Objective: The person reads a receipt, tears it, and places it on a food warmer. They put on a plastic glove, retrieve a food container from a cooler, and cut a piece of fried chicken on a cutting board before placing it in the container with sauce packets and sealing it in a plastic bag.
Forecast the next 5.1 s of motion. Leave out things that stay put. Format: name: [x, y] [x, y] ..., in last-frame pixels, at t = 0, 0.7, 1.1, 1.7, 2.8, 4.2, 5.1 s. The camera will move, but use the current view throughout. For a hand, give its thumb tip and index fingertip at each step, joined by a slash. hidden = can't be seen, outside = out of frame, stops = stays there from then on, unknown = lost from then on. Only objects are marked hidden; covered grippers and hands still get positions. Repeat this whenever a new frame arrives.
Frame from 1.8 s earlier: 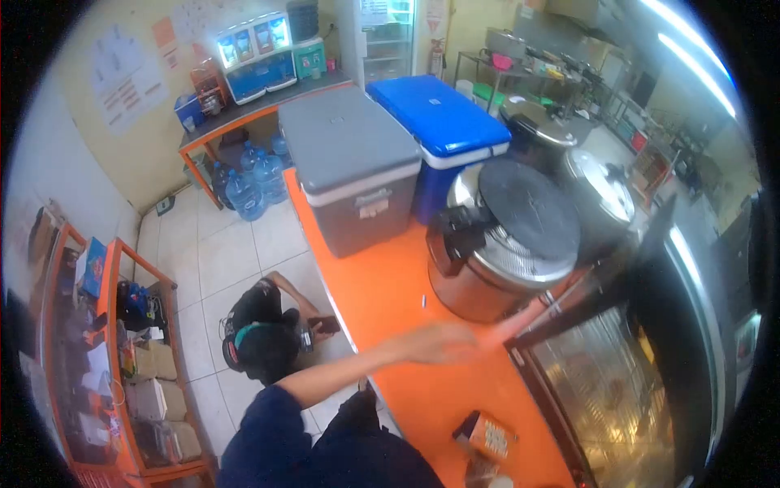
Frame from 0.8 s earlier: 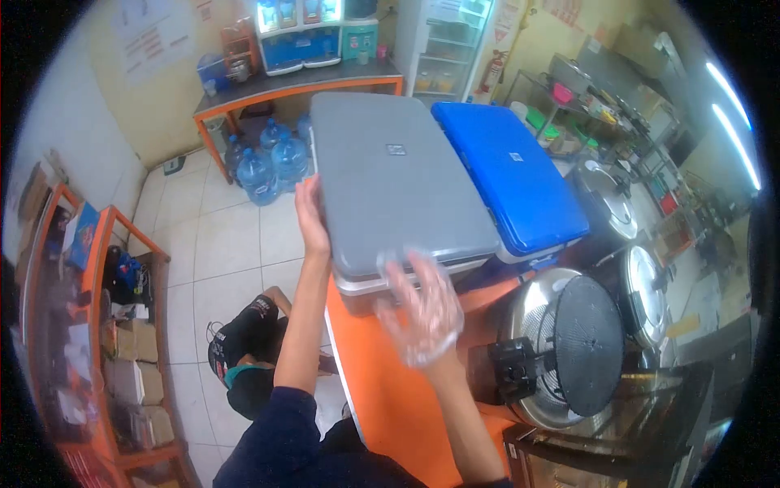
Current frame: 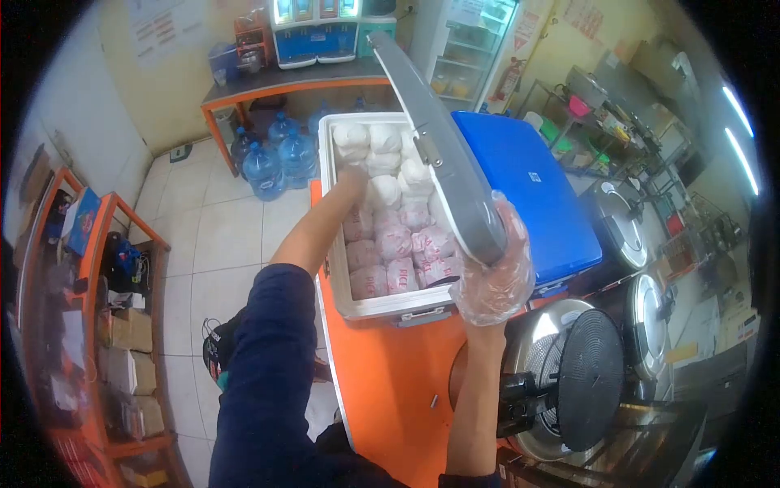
grey cooler lid: [439, 146] [416, 215] stops
white wrapped rice portion: hidden [219, 279] outside outside hidden hidden hidden
left hand: [353, 210]/[356, 184] [233, 276]/[221, 252] outside outside unknown
right hand: [451, 251]/[488, 223] [371, 363]/[393, 306] outside outside unknown

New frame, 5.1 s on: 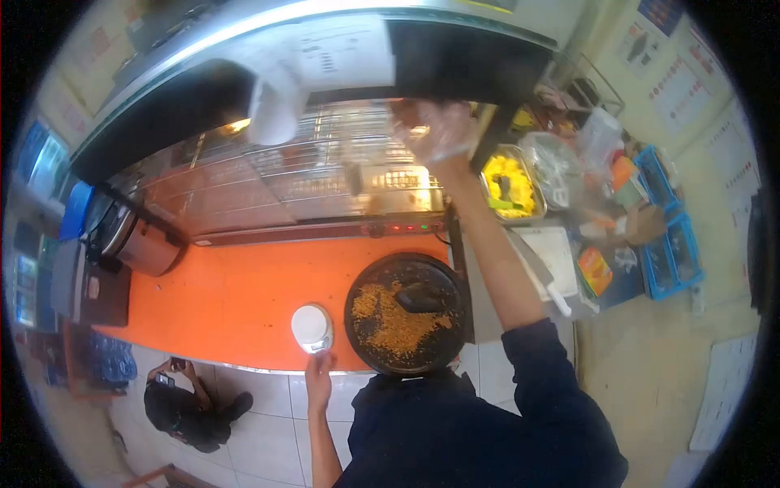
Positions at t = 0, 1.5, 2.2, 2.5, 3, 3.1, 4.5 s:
food warmer sliding glass door: [305, 177] [435, 158] hidden hidden hidden hidden hidden
fried chicken cutlet: [411, 117] [563, 253] stops
white-handled kitchen knife: [542, 276] [573, 294] [553, 282] [555, 287] [569, 281] [564, 283] [551, 286]
left hand: [327, 356]/[330, 354] [474, 184]/[453, 179] [549, 251]/[547, 240] [563, 233]/[563, 230] [577, 230]/[576, 227] [574, 237]/[572, 233] [557, 236]/[555, 230]
right hand: [394, 124]/[411, 99] [592, 322]/[592, 313] [571, 303]/[573, 303] [568, 302]/[571, 304] [580, 295]/[582, 300] [574, 297]/[577, 301] [561, 304]/[564, 309]

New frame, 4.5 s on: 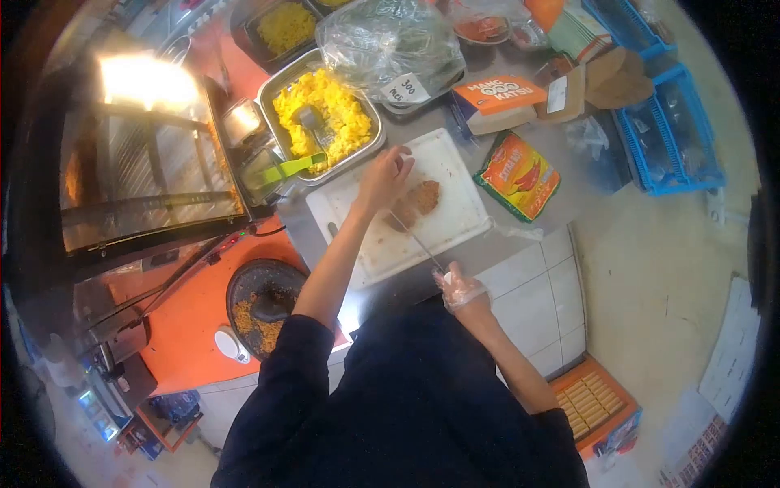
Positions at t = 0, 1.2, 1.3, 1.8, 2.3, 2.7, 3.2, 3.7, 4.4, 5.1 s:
orange Mang Katsu takeaway box: [498, 101] [498, 101] [498, 101] [498, 101] [498, 101] [500, 84] [493, 94] stops
fried chicken cutlet: [414, 204] [414, 204] [414, 204] [403, 218] [451, 174] hidden hidden hidden hidden hidden
white-handled kitchen knife: [422, 245] [465, 215] [465, 195] [460, 189] stops
printed order receipt: hidden hidden hidden hidden hidden hidden [51, 355] [51, 355] [65, 345] [168, 281]
left hand: [412, 163]/[408, 153] [398, 151]/[388, 142] [371, 198]/[361, 190] [394, 234]/[386, 230] [434, 148]/[431, 119] [466, 81]/[468, 71] [239, 346]/[234, 329] [139, 400]/[133, 387] [166, 425]/[157, 411] [181, 328]/[134, 294]
right hand: [437, 275]/[453, 274] [474, 263]/[485, 253] [477, 245]/[489, 234] [416, 235]/[386, 214] [453, 175]/[446, 167] [498, 107]/[504, 100] [465, 84]/[470, 76] [190, 338]/[187, 323] [66, 356]/[68, 351] [258, 303]/[253, 287]

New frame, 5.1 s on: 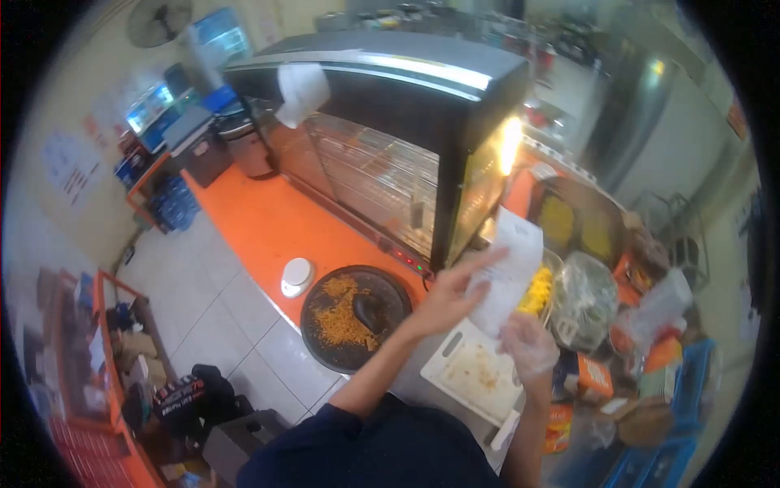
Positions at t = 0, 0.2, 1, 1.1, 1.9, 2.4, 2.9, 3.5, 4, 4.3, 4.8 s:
printed order receipt: [506, 271] [494, 298] [474, 306] [476, 307] [580, 333] [588, 317] [583, 318] [575, 323] [582, 355] [573, 356] [563, 348]
left hand: [486, 286]/[501, 250] [481, 315]/[490, 281] [463, 329]/[469, 293] [464, 329]/[471, 292] [569, 358]/[573, 318] [577, 352]/[576, 303] [567, 347]/[568, 298] [562, 354]/[566, 308] [563, 375]/[580, 337] [560, 374]/[568, 340] unknown
right hand: [503, 327]/[503, 319] [486, 352]/[485, 349] [489, 388]/[488, 387] [512, 393]/[514, 391] [612, 365]/[608, 359] [586, 313]/[586, 304] [596, 318]/[594, 311] [605, 377]/[607, 367] [626, 481]/[627, 481] [658, 418]/[661, 411] [614, 335]/[619, 317]

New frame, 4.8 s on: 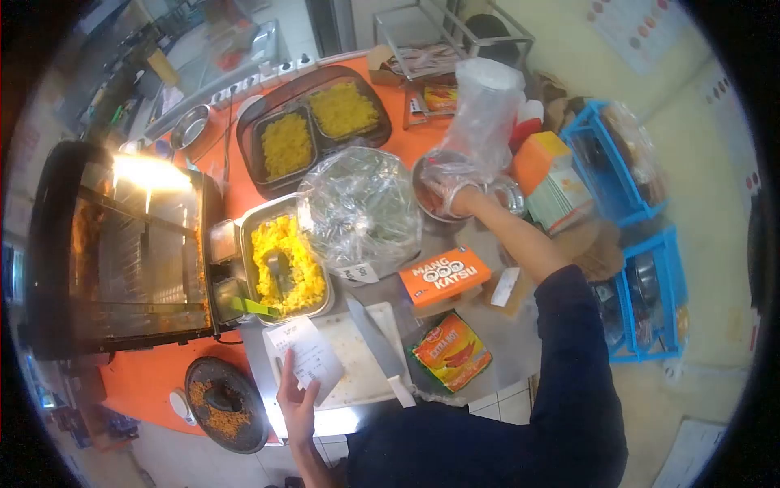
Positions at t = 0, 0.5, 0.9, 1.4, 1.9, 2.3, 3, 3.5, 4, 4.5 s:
printed order receipt: [328, 343] [315, 336] [326, 335] [338, 352] [330, 379] stops
orange sauce packet: hidden hidden hidden [434, 196] [438, 236] [409, 395] [380, 402] [378, 409] [349, 390] [400, 345]
orange sauce packet: hidden hidden hidden [455, 197] [482, 214] [437, 366] [420, 374] [414, 386] [417, 375] [534, 357]
right hand: [436, 205]/[426, 181] [441, 185]/[440, 181] [465, 203]/[454, 192] [452, 193]/[446, 184] [493, 222]/[487, 201] [430, 398]/[427, 398] [401, 397]/[401, 381] [398, 402]/[405, 394] [422, 405]/[418, 402] [550, 361]/[545, 359]

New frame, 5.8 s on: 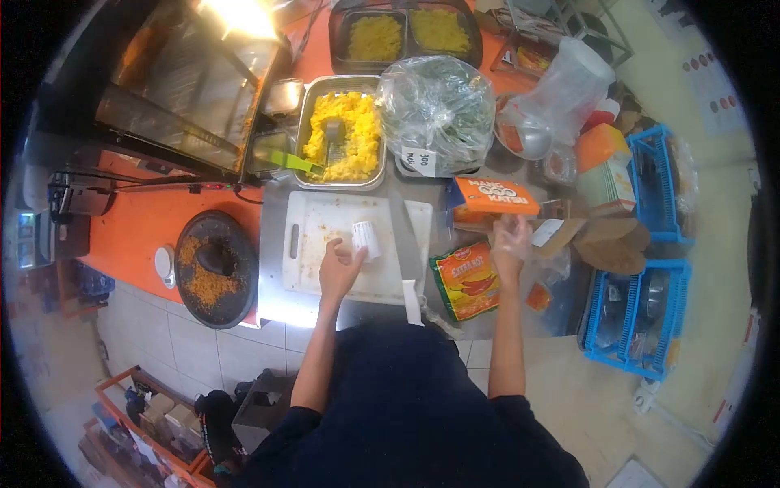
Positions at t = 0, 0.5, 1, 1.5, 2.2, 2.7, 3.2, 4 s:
orange Mang Katsu takeaway box: [494, 201] [494, 201] [494, 201] [490, 204] [500, 226] [448, 447] outside outside
printed order receipt: [366, 240] [396, 250] [412, 266] [372, 220] [349, 299] [412, 459] outside outside
left hand: [363, 252]/[341, 239] [389, 269]/[378, 249] [402, 268]/[403, 256] [372, 243]/[376, 232] [343, 286]/[347, 272] [419, 446]/[442, 436] outside outside
right hand: [502, 223]/[513, 213] [400, 271]/[399, 263] [442, 250]/[446, 241] [507, 223]/[512, 224] [506, 280]/[516, 262] [436, 478]/[433, 472] outside outside

